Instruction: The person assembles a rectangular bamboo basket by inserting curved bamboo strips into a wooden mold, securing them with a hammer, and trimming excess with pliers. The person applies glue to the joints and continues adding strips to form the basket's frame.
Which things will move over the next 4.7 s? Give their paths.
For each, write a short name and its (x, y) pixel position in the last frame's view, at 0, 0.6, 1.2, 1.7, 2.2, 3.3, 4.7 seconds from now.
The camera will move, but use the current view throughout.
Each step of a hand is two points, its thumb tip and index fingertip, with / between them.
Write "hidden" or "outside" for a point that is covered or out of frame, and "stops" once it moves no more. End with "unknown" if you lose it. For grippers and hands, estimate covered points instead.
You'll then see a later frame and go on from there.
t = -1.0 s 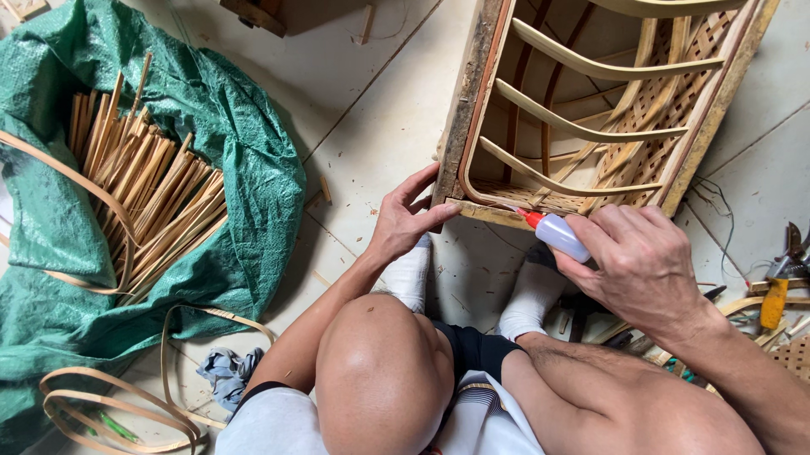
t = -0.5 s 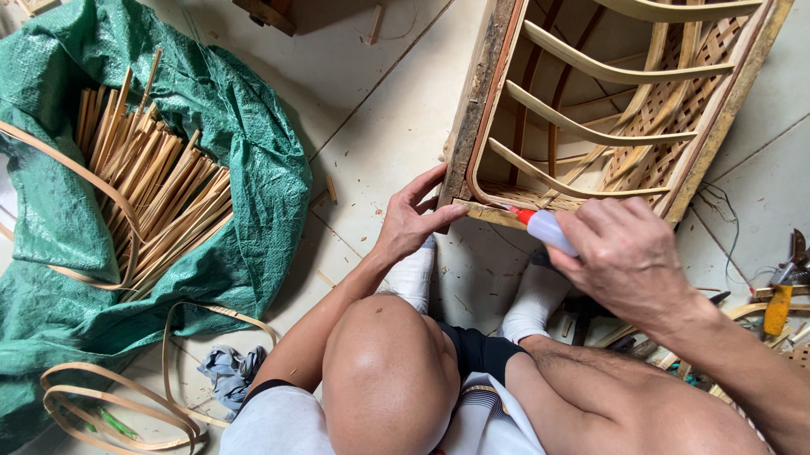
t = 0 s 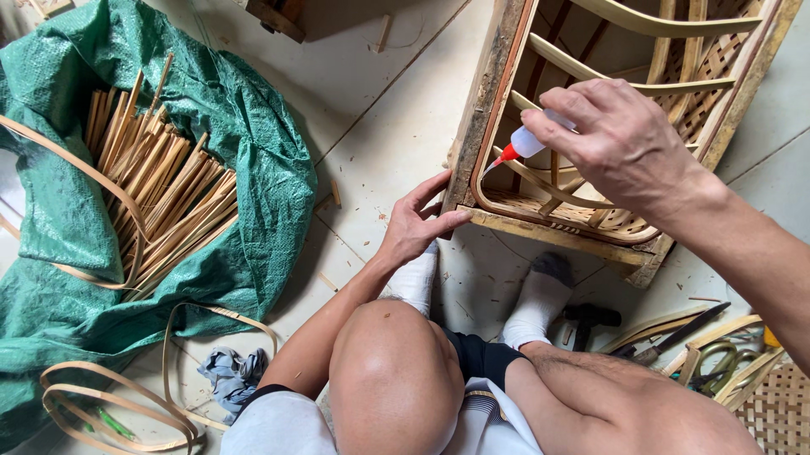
small white glue bottle with red nozzle: (529, 139) (511, 130) (545, 61) (550, 31) outside outside outside
left hand: (463, 216)/(452, 170) (465, 215)/(453, 169) (465, 212)/(452, 168) (464, 205)/(452, 161) (466, 203)/(454, 159) (467, 204)/(454, 158) (467, 200)/(452, 152)
right hand: (555, 128)/(531, 110) (530, 117)/(516, 98) (574, 41)/(547, 30) outside outside outside outside

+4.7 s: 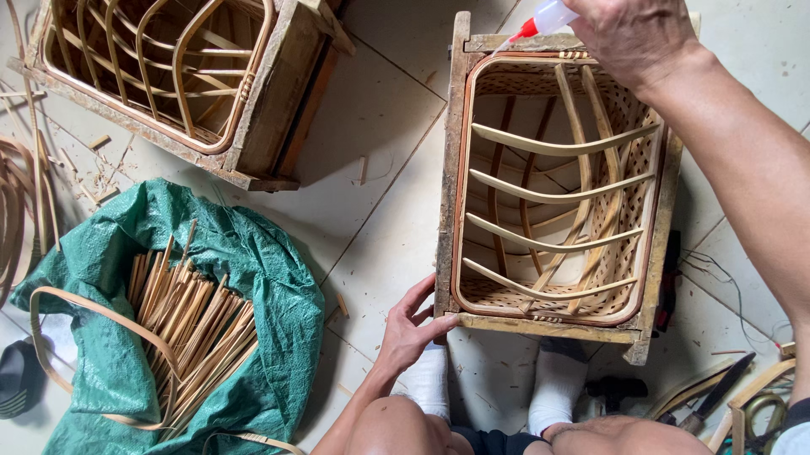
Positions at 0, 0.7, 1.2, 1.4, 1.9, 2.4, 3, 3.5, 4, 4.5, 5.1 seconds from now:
small white glue bottle with red nozzle: (552, 16) (578, 60) (616, 66) (613, 68) (647, 73) (682, 75) (707, 86) (674, 179) (676, 173) (663, 213) (655, 270)
right hand: outside/(584, 1) (598, 72)/(599, 53) (635, 71)/(642, 59) (628, 76)/(637, 65) (664, 81)/(674, 73) (699, 82)/(709, 70) (714, 99)/(726, 96) (688, 178)/(661, 189) (689, 167)/(665, 178) (673, 212)/(652, 223) (666, 272)/(646, 280)

